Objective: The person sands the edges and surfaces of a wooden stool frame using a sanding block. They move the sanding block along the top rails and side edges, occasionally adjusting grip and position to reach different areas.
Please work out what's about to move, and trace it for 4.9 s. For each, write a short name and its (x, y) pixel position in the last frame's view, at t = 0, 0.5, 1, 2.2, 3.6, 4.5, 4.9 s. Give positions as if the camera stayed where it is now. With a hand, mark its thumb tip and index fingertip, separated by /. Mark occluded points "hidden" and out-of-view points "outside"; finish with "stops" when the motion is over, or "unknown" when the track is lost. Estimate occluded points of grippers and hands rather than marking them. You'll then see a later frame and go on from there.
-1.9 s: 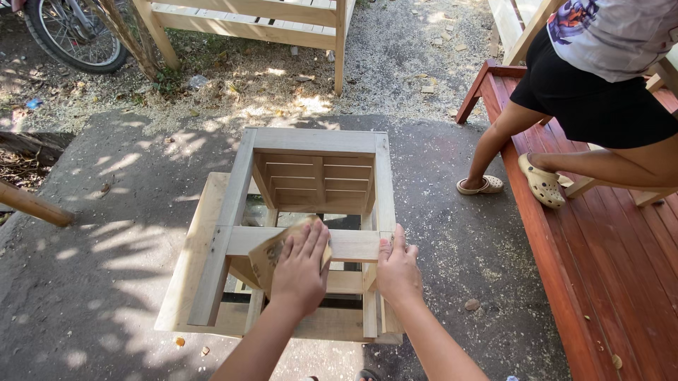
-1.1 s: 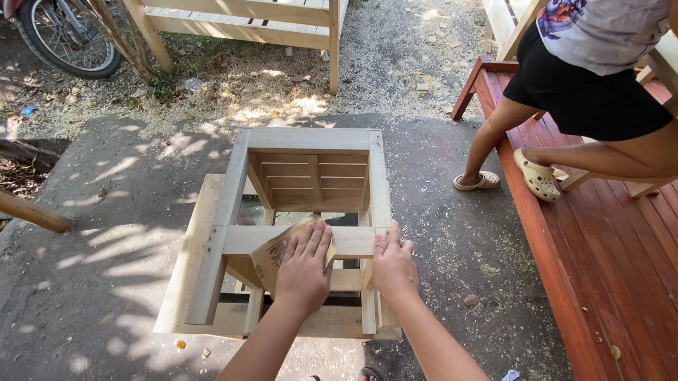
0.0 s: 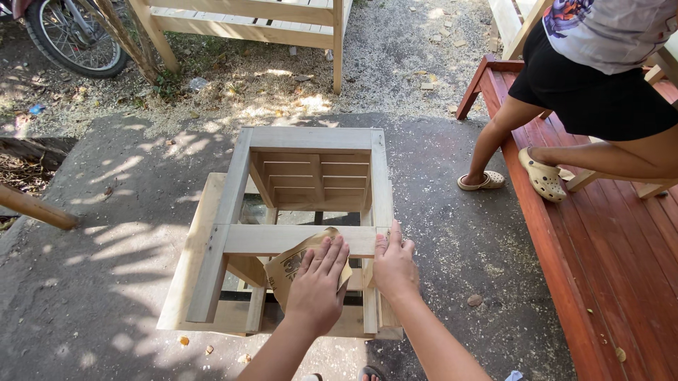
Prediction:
folded brown sandpaper sheet: (305, 267) (314, 254) (316, 245) (326, 258) (331, 255) (323, 268) (321, 269)
left hand: (350, 272)/(347, 235) (356, 262)/(353, 227) (351, 256)/(348, 229) (365, 269)/(364, 238) (365, 271)/(367, 235) (366, 277)/(367, 241) (364, 282)/(364, 245)

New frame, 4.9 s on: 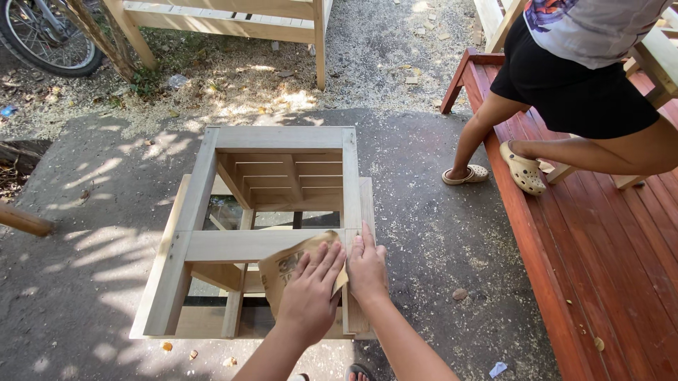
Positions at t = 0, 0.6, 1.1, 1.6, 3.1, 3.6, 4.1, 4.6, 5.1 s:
folded brown sandpaper sheet: (300, 270) (306, 250) (300, 245) (295, 247) (278, 243) (260, 247) (247, 249) (257, 256) (274, 251)
left hand: (344, 282)/(343, 244) (347, 265)/(344, 235) (339, 256)/(337, 225) (335, 256)/(333, 230) (318, 244)/(315, 217) (303, 245)/(298, 210) (289, 246)/(283, 212) (293, 270)/(300, 239) (303, 269)/(321, 241)

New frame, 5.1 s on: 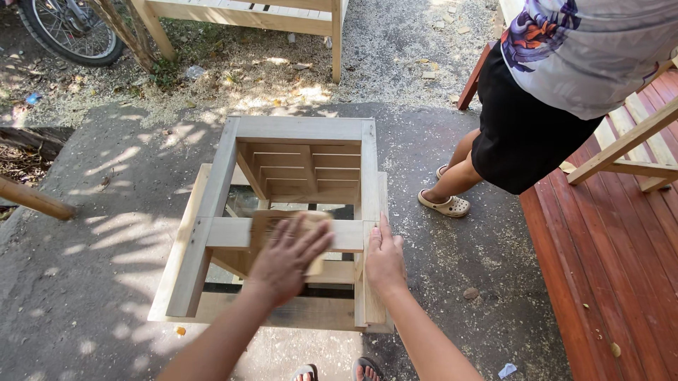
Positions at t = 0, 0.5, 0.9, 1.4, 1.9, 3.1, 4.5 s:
folded brown sandpaper sheet: (288, 240) (302, 239) (288, 233) (317, 236) (325, 235) (313, 240) (333, 219)
left hand: (316, 259)/(335, 233) (325, 258)/(351, 236) (308, 263)/(336, 244) (334, 267)/(360, 247) (339, 267)/(363, 244) (337, 258)/(353, 232) (362, 218)/(347, 236)

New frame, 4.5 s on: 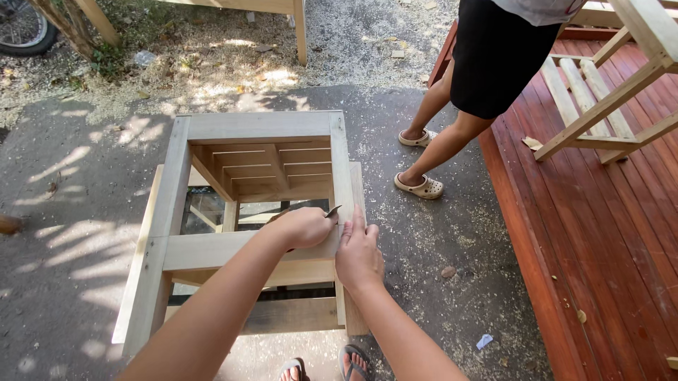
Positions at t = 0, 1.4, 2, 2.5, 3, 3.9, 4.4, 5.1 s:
folded brown sandpaper sheet: (307, 217) (309, 214) (305, 224) (278, 224) (290, 235) (184, 214) (189, 219) (182, 259)
left hand: (337, 214)/(323, 232) (318, 224)/(318, 221) (297, 231)/(319, 228) (312, 243)/(330, 224) (320, 257)/(328, 225) (225, 217)/(207, 190) (233, 206)/(223, 181) (221, 259)/(214, 229)
right hand: (348, 224)/(359, 207) (348, 225)/(360, 207) (351, 225)/(361, 206) (351, 220)/(362, 204) (353, 215)/(363, 198) (325, 222)/(335, 194) (249, 221)/(270, 224) (256, 223)/(275, 224)

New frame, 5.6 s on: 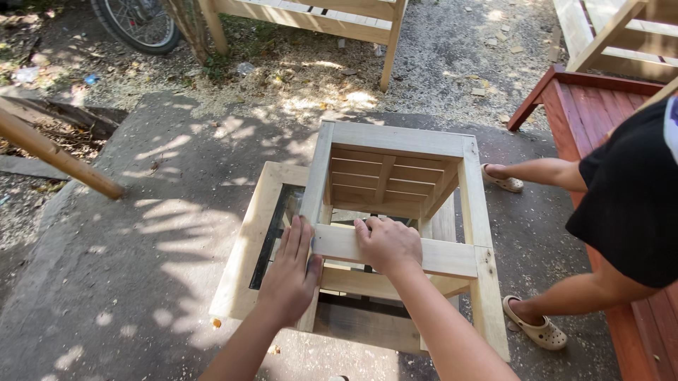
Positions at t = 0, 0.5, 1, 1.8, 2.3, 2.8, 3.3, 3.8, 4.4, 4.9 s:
folded brown sandpaper sheet: (288, 259) (271, 249) (267, 313) (274, 284) (267, 307) (268, 302) (274, 285) (266, 312) (269, 284) (267, 292)
left hand: (316, 257)/(302, 225) (320, 231)/(300, 202) (304, 301)/(302, 254) (307, 285)/(297, 243) (305, 291)/(299, 251) (303, 292)/(295, 252) (303, 284)/(296, 244) (304, 298)/(296, 257) (303, 283)/(292, 243) (307, 288)/(294, 245)

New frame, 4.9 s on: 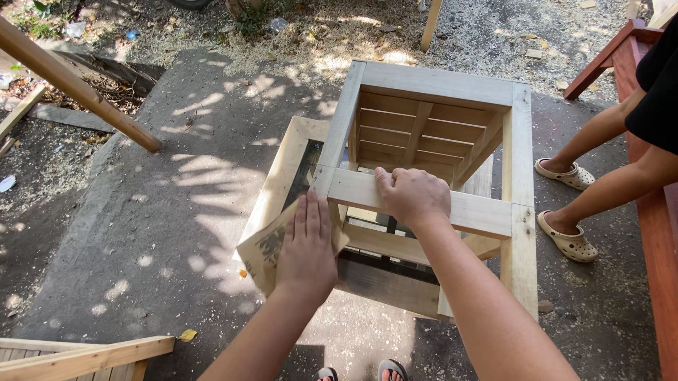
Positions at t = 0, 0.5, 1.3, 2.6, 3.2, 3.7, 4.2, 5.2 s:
folded brown sandpaper sheet: (288, 243) (281, 260) (303, 239) (332, 163) (296, 196) (292, 226) (311, 167) (299, 200)
left hand: (327, 243)/(317, 199) (322, 251)/(318, 207) (326, 188)/(309, 165) (353, 143)/(332, 119) (348, 184)/(334, 153) (346, 230)/(335, 190) (364, 164)/(352, 134) (351, 193)/(338, 163)
right hand: (378, 169)/(392, 189) (379, 169)/(392, 192) (377, 170)/(392, 191) (378, 181)/(394, 201) stops

